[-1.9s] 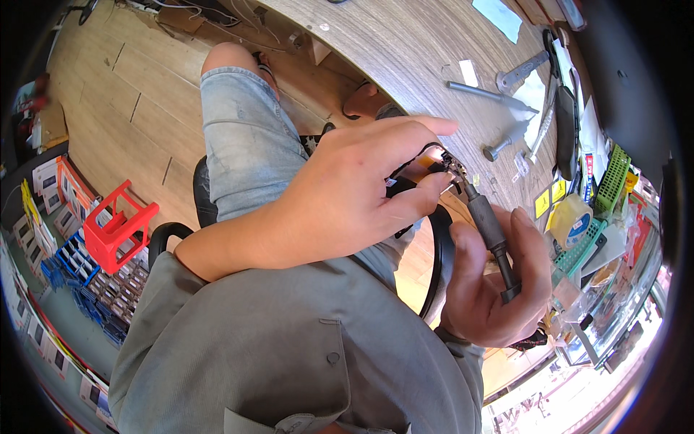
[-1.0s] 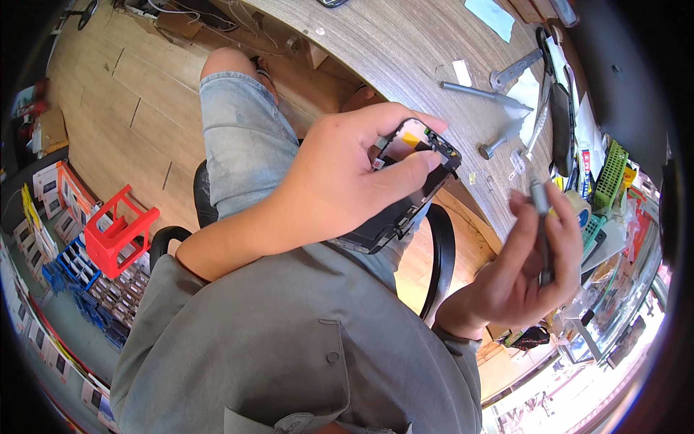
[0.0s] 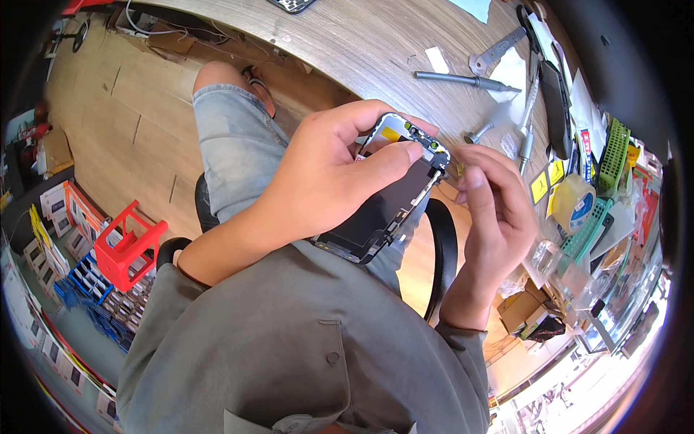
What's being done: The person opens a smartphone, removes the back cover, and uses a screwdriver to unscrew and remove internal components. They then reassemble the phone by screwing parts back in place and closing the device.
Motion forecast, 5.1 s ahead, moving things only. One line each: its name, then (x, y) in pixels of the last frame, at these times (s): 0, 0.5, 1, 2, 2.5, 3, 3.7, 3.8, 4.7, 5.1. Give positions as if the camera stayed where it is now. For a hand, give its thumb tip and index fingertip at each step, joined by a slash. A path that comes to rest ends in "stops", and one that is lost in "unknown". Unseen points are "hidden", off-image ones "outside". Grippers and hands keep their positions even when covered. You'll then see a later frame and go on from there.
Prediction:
silver precision screwdriver with round cap: (490, 123) (490, 123) (490, 123) (492, 134) (539, 170) (490, 149) stops
left hand: (413, 151)/(429, 133) (412, 154)/(426, 140) (403, 159)/(418, 142) (406, 147)/(410, 138) stops
right hand: (472, 172)/(472, 156) (447, 169)/(446, 159) (443, 170)/(441, 159) (502, 153)/(496, 126) (532, 176)/(591, 147) (484, 159)/(548, 122) (480, 155)/(544, 116) (479, 155)/(544, 117) (482, 157)/(546, 117) (477, 156)/(548, 123)

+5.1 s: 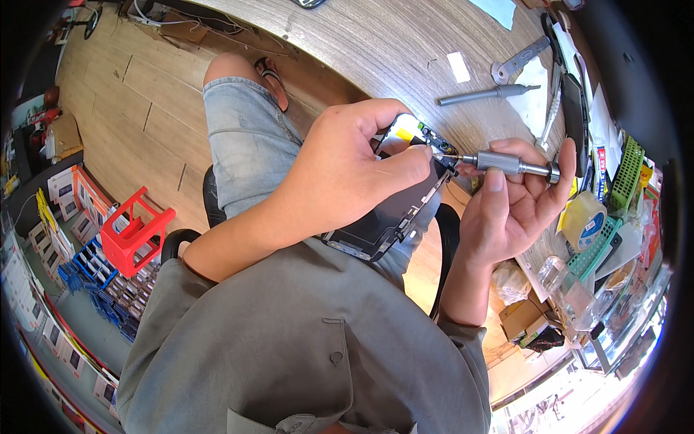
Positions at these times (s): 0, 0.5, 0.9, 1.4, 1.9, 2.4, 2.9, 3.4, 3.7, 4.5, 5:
silver precision screwdriver with round cap: (501, 163) (502, 163) (501, 161) (502, 158) (515, 162) (516, 163) (517, 163) (513, 150) stops
left hand: (422, 155)/(423, 148) (424, 156)/(424, 149) (425, 156)/(422, 151) (424, 155)/(425, 151) (422, 158)/(428, 148) (425, 158)/(429, 147) (423, 156)/(424, 144) (421, 151)/(426, 140) (423, 149)/(431, 140) stops
right hand: (493, 169)/(567, 140) (497, 171)/(566, 139) (495, 170)/(564, 137) (497, 166)/(565, 135) (512, 170)/(570, 139) (515, 168)/(566, 141) (516, 168)/(566, 140) (520, 155)/(548, 121) (520, 152)/(544, 119) (519, 150)/(543, 118) (518, 153)/(548, 121)

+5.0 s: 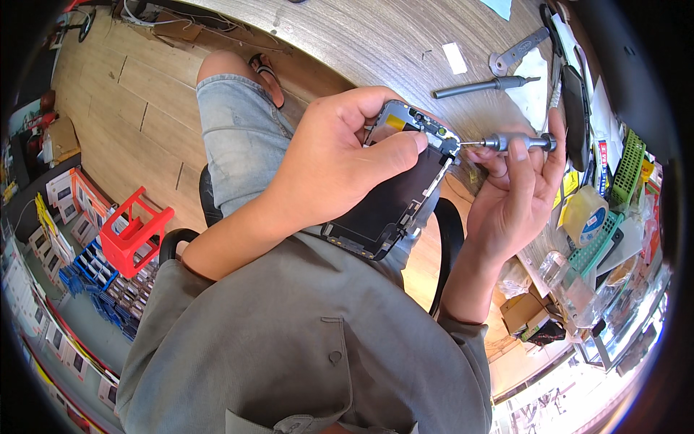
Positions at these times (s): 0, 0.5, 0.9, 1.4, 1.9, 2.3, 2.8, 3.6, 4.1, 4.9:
silver precision screwdriver with round cap: (512, 142) (513, 145) (515, 149) (517, 154) (517, 160) (518, 164) (518, 164) (500, 183) (507, 184) (513, 182)
right hand: (517, 147)/(548, 113) (516, 147)/(553, 118) (514, 154)/(562, 126) (517, 156)/(570, 136) (512, 168)/(577, 152) (509, 169)/(581, 161) (510, 169)/(582, 163) (463, 178)/(537, 174) (476, 158)/(542, 144) (482, 158)/(541, 138)

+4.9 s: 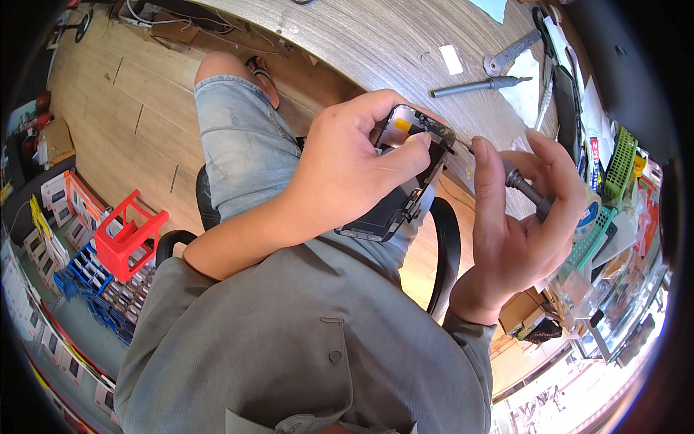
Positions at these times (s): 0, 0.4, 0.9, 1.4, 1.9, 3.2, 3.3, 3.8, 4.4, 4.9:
smartphone screen assembly: (398, 180) (398, 180) (399, 185) (397, 190) (396, 189) (395, 203) (393, 197) stops
left hand: (425, 143)/(432, 124) (426, 143)/(431, 122) (430, 144)/(429, 133) (429, 147)/(428, 138) (425, 148)/(436, 125) (423, 164)/(442, 135) (422, 158)/(438, 130) (426, 159)/(438, 126) (426, 160)/(438, 134) (423, 160)/(437, 132)
right hand: (479, 154)/(535, 134) (482, 155)/(536, 135) (484, 175)/(551, 157) (481, 172)/(540, 149) (485, 172)/(539, 150) (494, 181)/(541, 158) (504, 173)/(540, 155) (488, 170)/(536, 153) stops

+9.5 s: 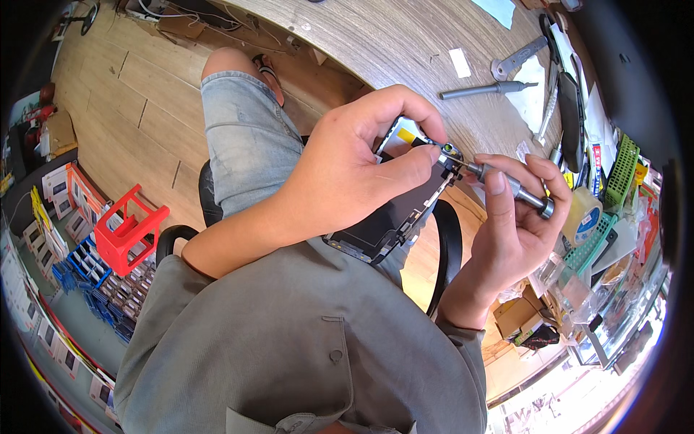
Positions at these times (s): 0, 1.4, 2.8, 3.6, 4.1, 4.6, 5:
smartphone screen assembly: (395, 194) (408, 167) (408, 165) (409, 165) (410, 165) (401, 170) (401, 167)
silver precision screwdriver with round cap: (504, 182) (505, 161) (485, 161) (488, 153) (486, 153) (484, 156) (478, 150)
left hand: (429, 158)/(438, 134) (411, 126)/(421, 104) (416, 122)/(423, 103) (418, 123)/(424, 103) (421, 122)/(426, 100) (426, 131)/(425, 107) (428, 128)/(423, 104)
right hand: (485, 176)/(531, 157) (490, 151)/(530, 140) (458, 158)/(515, 133) (465, 146)/(508, 123) (459, 152)/(500, 134) (458, 154)/(496, 140) (461, 151)/(493, 127)

